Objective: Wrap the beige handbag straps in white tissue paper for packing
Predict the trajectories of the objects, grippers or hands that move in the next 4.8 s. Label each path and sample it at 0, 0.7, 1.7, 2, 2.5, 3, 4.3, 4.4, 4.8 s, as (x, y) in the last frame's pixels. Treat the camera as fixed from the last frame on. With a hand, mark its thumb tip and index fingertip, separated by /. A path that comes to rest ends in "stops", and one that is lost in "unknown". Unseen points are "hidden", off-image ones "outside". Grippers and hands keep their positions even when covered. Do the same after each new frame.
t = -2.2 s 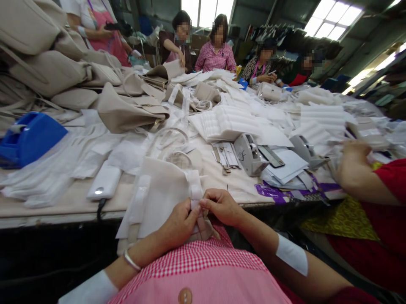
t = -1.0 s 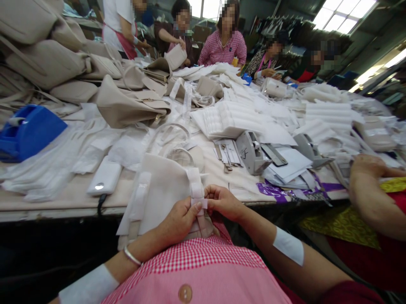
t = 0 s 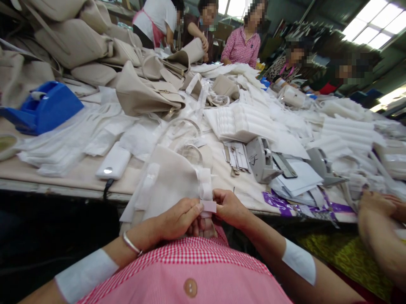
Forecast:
beige handbag with white foam cover and wrapped straps: (171, 194) (175, 196) (179, 194) (182, 195) (179, 196) (180, 197) (182, 185) stops
small white tissue strip: (209, 206) (207, 203) (207, 202) (206, 203) (205, 202) (205, 202) (204, 197) stops
left hand: (207, 205)/(208, 228) (211, 201)/(206, 222) (211, 202)/(206, 218) (213, 203)/(207, 215) (210, 205)/(205, 212) (209, 204)/(204, 212) (211, 200)/(201, 211) stops
right hand: (203, 208)/(209, 207) (208, 207)/(213, 208) (212, 207)/(208, 208) (210, 204)/(213, 210) (208, 202)/(212, 208) (210, 203)/(213, 208) (282, 155)/(280, 154) (286, 156)/(283, 157) (285, 176)/(287, 180)

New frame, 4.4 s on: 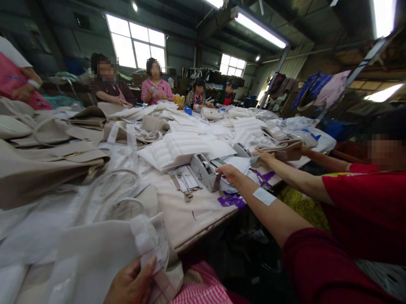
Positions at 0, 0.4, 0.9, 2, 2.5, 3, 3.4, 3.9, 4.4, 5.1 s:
beige handbag with white foam cover and wrapped straps: (114, 263) (114, 261) (107, 285) (107, 289) (114, 284) (102, 290) (87, 303) outside outside (98, 292)
small white tissue strip: (150, 257) (152, 256) (151, 262) (151, 265) (153, 262) (150, 265) (150, 267) (149, 271) (147, 275) (154, 256)
piece of clear tape: hidden (222, 184) (192, 215) (157, 256) hidden hidden hidden hidden hidden hidden
left hand: (157, 255)/(155, 276) (157, 254)/(153, 280) (155, 258)/(154, 279) (155, 260)/(154, 280) (155, 263)/(152, 284) (155, 261)/(154, 284) (153, 271)/(157, 280) (138, 281)/(150, 265) (140, 284)/(147, 290) (136, 273)/(145, 264)
right hand: (215, 165)/(214, 165) (222, 180)/(224, 182) (196, 212)/(200, 216) (159, 255)/(162, 258) (163, 251)/(157, 260) (161, 244)/(157, 251) (144, 278)/(141, 266) (149, 268)/(148, 266) (147, 272)/(145, 263) (144, 268)/(146, 260)

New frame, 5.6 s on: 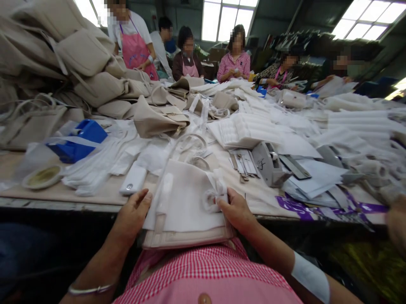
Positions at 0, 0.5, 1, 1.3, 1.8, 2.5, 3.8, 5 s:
beige handbag with white foam cover and wrapped straps: (188, 203) (203, 206) (200, 206) (200, 207) (195, 212) (199, 208) (207, 215) (194, 205)
left hand: (152, 195)/(151, 191) (184, 199)/(184, 195) (179, 198)/(181, 193) (160, 180)/(154, 177) (178, 191)/(176, 198) (157, 152)/(163, 155) (171, 200)/(174, 206) (172, 174)/(171, 171)
right hand: (218, 200)/(217, 194) (229, 198)/(229, 190) (225, 192)/(229, 182) (231, 185)/(233, 171) (184, 180)/(183, 172) (183, 225)/(181, 233) (197, 171)/(198, 171) unknown

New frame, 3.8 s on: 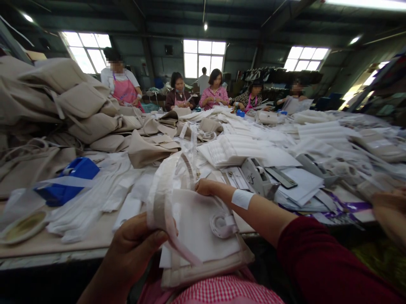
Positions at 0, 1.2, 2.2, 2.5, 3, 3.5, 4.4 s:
beige handbag with white foam cover and wrapped straps: (202, 236) (191, 230) (197, 236) (198, 238) (196, 239) stops
left hand: (169, 228)/(172, 234) (168, 202)/(168, 199) (179, 211)/(177, 209) (186, 217)/(186, 221) (186, 219)/(184, 229) (184, 217)/(187, 217) (187, 223)/(191, 224)

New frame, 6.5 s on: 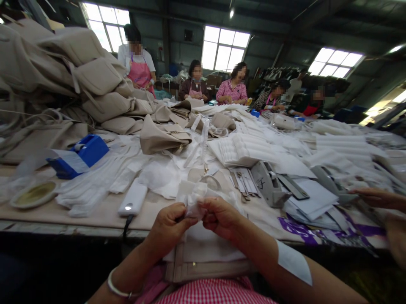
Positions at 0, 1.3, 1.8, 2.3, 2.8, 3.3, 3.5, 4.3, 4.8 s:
beige handbag with white foam cover and wrapped straps: (207, 236) (209, 235) (210, 234) (213, 238) (215, 237) (215, 238) (215, 237) (215, 233) (220, 234)
left hand: (195, 218)/(192, 223) (188, 229)/(176, 240) (203, 234)/(207, 236) (198, 226)/(197, 231) (200, 224)/(194, 224) (200, 221)/(200, 223) (201, 221)/(199, 227) (202, 229)/(199, 232) (205, 222)/(199, 225)

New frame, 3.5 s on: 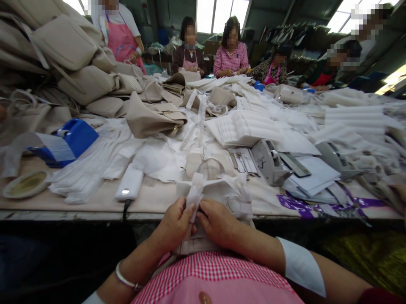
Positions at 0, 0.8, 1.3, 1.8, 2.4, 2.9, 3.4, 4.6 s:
beige handbag with white foam cover and wrapped straps: (211, 219) (210, 216) (216, 216) (219, 213) (219, 218) (219, 221) (218, 214) (206, 218)
short white paper strip: hidden hidden hidden hidden (243, 162) (244, 167) (233, 184) (185, 205)
left hand: (196, 205)/(195, 210) (197, 212)/(195, 214) (200, 205)/(195, 207) (204, 204)/(196, 204) (200, 205)/(194, 203) (202, 206)/(193, 203) (197, 203)/(194, 204) (191, 213)/(180, 190)
right hand: (200, 213)/(198, 218) (197, 188)/(201, 195) (246, 165)/(241, 163) (246, 173)/(246, 175) (273, 198)/(274, 202) (244, 184)/(245, 185) (242, 191)/(237, 189) (187, 210)/(185, 203)

